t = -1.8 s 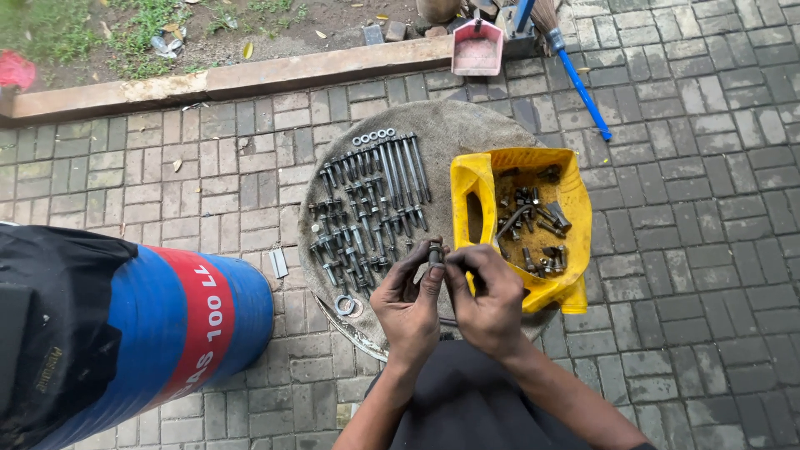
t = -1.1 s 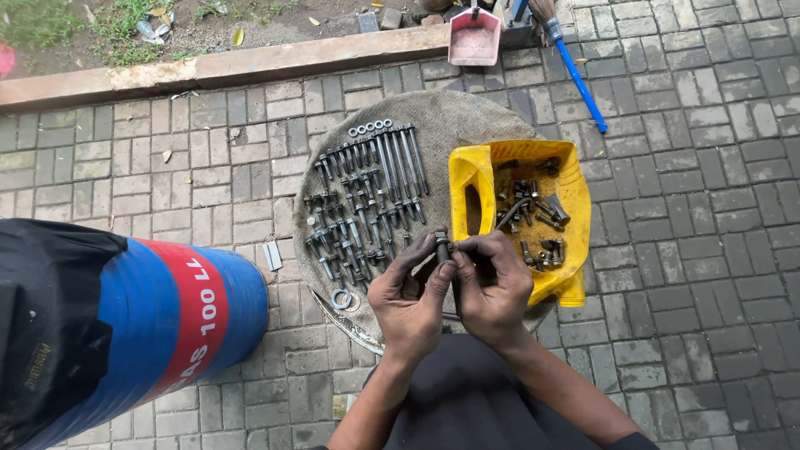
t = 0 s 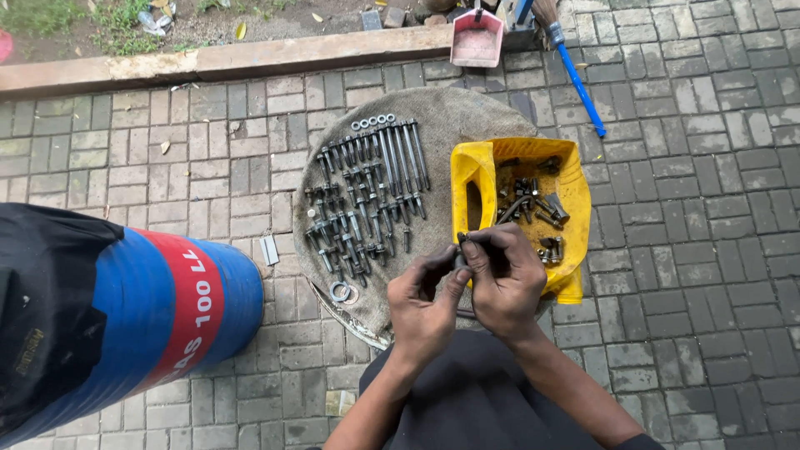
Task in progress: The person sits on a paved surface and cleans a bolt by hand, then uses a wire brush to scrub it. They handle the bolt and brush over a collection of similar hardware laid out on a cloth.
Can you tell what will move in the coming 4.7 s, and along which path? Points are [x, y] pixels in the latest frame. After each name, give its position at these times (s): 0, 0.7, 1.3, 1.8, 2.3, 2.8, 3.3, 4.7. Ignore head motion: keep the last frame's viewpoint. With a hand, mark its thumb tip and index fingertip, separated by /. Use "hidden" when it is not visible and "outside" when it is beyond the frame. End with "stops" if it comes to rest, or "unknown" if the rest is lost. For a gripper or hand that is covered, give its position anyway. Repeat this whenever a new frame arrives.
short steel flange bolt: [460, 259] [459, 252] [459, 251] [461, 254] [460, 258] [464, 263] [445, 271] [444, 285]
thin dark metal scraping tool: [464, 243] [468, 243] [474, 267] [476, 266] [476, 266] [480, 268] [460, 287] [458, 299]
left hand: [464, 267]/[458, 252] [467, 261]/[459, 248] [461, 259]/[456, 246] [468, 263]/[459, 255] [471, 271]/[457, 259] [476, 274]/[460, 264] [454, 280]/[437, 268] [452, 291]/[439, 281]
right hand: [469, 237]/[472, 237] [477, 241]/[475, 238] [486, 247]/[493, 238] [478, 254]/[487, 243] [478, 256]/[486, 255] [479, 259]/[492, 257] [461, 267]/[471, 267] [455, 282]/[458, 274]

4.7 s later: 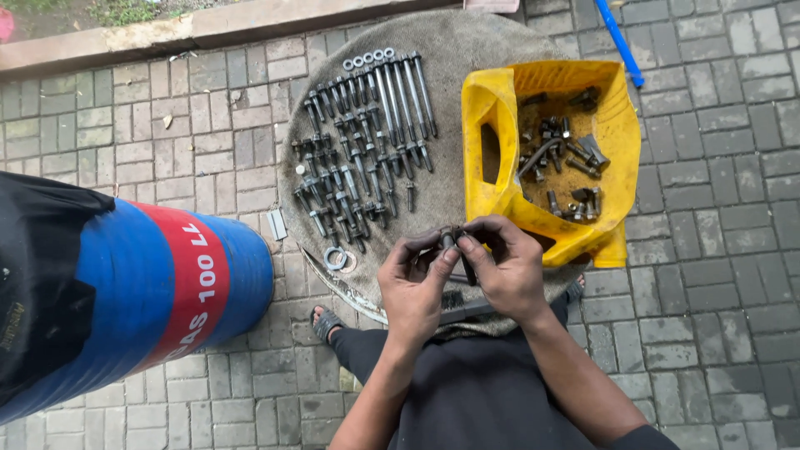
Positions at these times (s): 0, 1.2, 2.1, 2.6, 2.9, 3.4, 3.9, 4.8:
short steel flange bolt: [449, 243] [448, 227] [450, 221] [456, 220] [457, 217] [463, 220] stops
thin dark metal scraping tool: [466, 259] [462, 243] [461, 220] [463, 212] [465, 210] [465, 205] [473, 217] [473, 210]
left hand: [458, 250]/[443, 239] [460, 236]/[445, 219] [459, 229]/[448, 216] [466, 226]/[453, 214] [464, 223]/[453, 211] [470, 230]/[459, 216] [466, 221]/[456, 205] [475, 224]/[459, 206]
right hand: [462, 238]/[466, 228] [463, 221]/[461, 219] [463, 218]/[461, 217] [466, 209]/[464, 206] [472, 208]/[466, 205] [470, 202]/[468, 201] [480, 208]/[477, 206] [478, 204]/[477, 203]

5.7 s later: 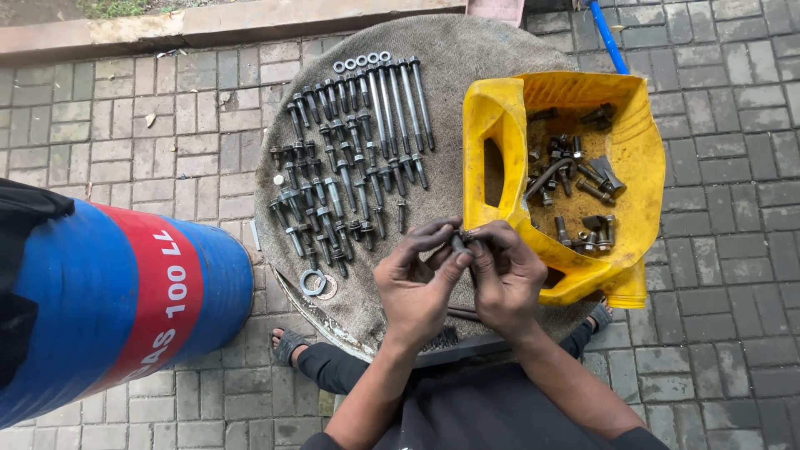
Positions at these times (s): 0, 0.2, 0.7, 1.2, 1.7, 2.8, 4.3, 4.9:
short steel flange bolt: [459, 244] [468, 252] [457, 246] [457, 242] [466, 243] [418, 250] [446, 276] [438, 310]
wire brush: [462, 346] [462, 346] [462, 346] [462, 346] [462, 346] [462, 346] [530, 288] [488, 292]
thin dark metal scraping tool: [469, 239] [473, 234] [466, 240] [467, 235] [471, 231] [480, 277] hidden hidden
left hand: [470, 255]/[455, 230] [480, 263]/[462, 239] [469, 256]/[449, 236] [471, 251]/[454, 231] [478, 258]/[458, 235] [394, 237]/[413, 242] [438, 282]/[460, 277] [430, 312]/[445, 308]
right hand: [476, 239]/[472, 235] [484, 234]/[479, 230] [474, 240]/[470, 236] [482, 235]/[473, 231] [481, 229]/[477, 227] [463, 274]/[455, 269] [532, 254]/[514, 272] [510, 245]/[494, 263]

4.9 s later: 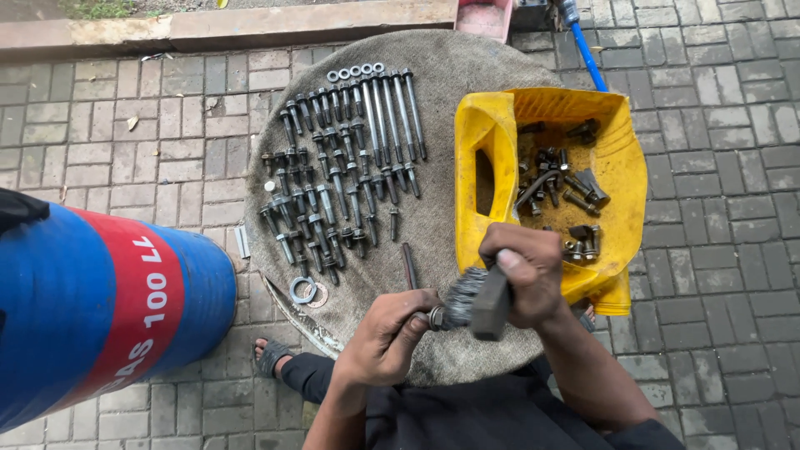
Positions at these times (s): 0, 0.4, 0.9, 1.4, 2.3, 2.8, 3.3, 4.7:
short steel flange bolt: [434, 319] [447, 330] [437, 318] [450, 292] [417, 315] hidden hidden [445, 310]
wire brush: [484, 300] [503, 329] [492, 301] [476, 350] [479, 301] [474, 297] [473, 297] [516, 334]
left hand: [426, 321]/[441, 316] [438, 335]/[454, 328] [428, 321]/[440, 318] [438, 296]/[440, 326] [399, 325]/[404, 350] unknown
right hand: [505, 254]/[488, 272] [524, 269]/[504, 285] [522, 259]/[499, 261] [509, 310]/[485, 292] [505, 260]/[486, 256] [500, 256]/[480, 270] [499, 258]/[482, 272] [539, 287]/[510, 274]

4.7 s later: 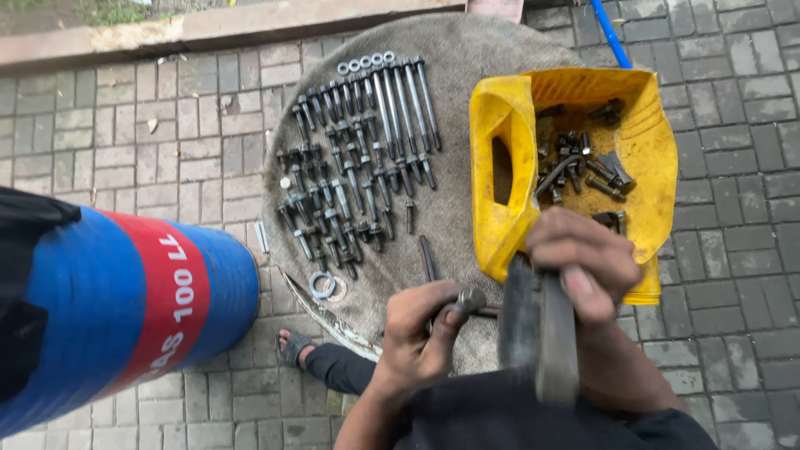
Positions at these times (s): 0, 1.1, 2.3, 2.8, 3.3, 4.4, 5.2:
short steel flange bolt: [466, 302] [457, 317] [499, 309] [455, 270] [466, 284] stops
wire brush: [541, 328] [516, 293] [569, 354] [527, 321] [491, 366] [528, 331] [523, 308]
left hand: [461, 311]/[478, 300] [455, 326]/[473, 311] [495, 325]/[495, 310] [461, 282]/[448, 261] [471, 296]/[461, 261] [470, 311]/[460, 252] [480, 307]/[455, 256]
right hand: [565, 278]/[533, 264] [542, 255]/[512, 254] [577, 277]/[544, 279] [543, 271]/[534, 270] [479, 301]/[474, 269] [523, 257]/[512, 263] [530, 251]/[526, 229]

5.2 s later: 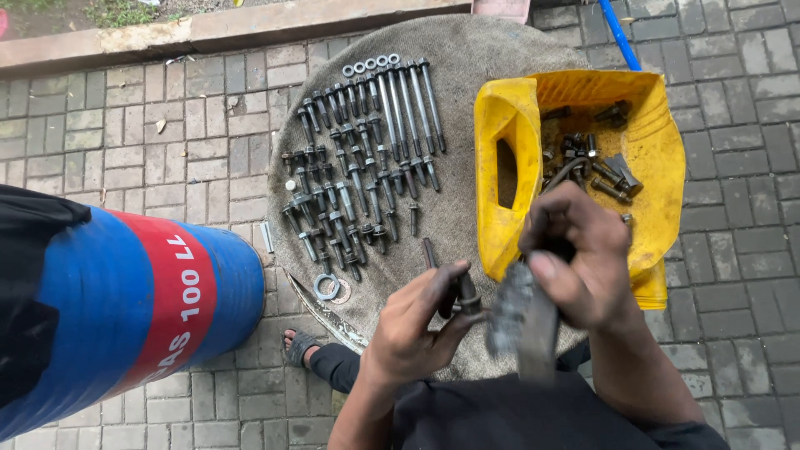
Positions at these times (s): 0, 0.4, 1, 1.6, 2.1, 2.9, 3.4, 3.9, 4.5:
short steel flange bolt: [468, 294] [476, 289] [462, 309] [468, 299] [468, 287] [472, 303] [474, 314] [481, 317] [490, 320]
wire brush: [526, 319] [532, 338] [521, 296] [512, 298] [521, 346] [544, 359] [531, 317] [541, 358] [574, 386]
left hand: [483, 317]/[458, 266] [481, 311]/[462, 266] [475, 325]/[455, 276] [482, 322]/[461, 272] [476, 310]/[463, 265] [491, 338]/[483, 282] [485, 332]/[471, 279] [496, 351]/[483, 301] [494, 348]/[493, 304]
right hand: [533, 262]/[529, 239] [530, 268]/[519, 244] [541, 246]/[532, 228] [542, 259]/[529, 241] [543, 286]/[528, 266] [547, 287]/[531, 272] [543, 264]/[525, 258] [535, 275]/[517, 274] [560, 320]/[534, 308]

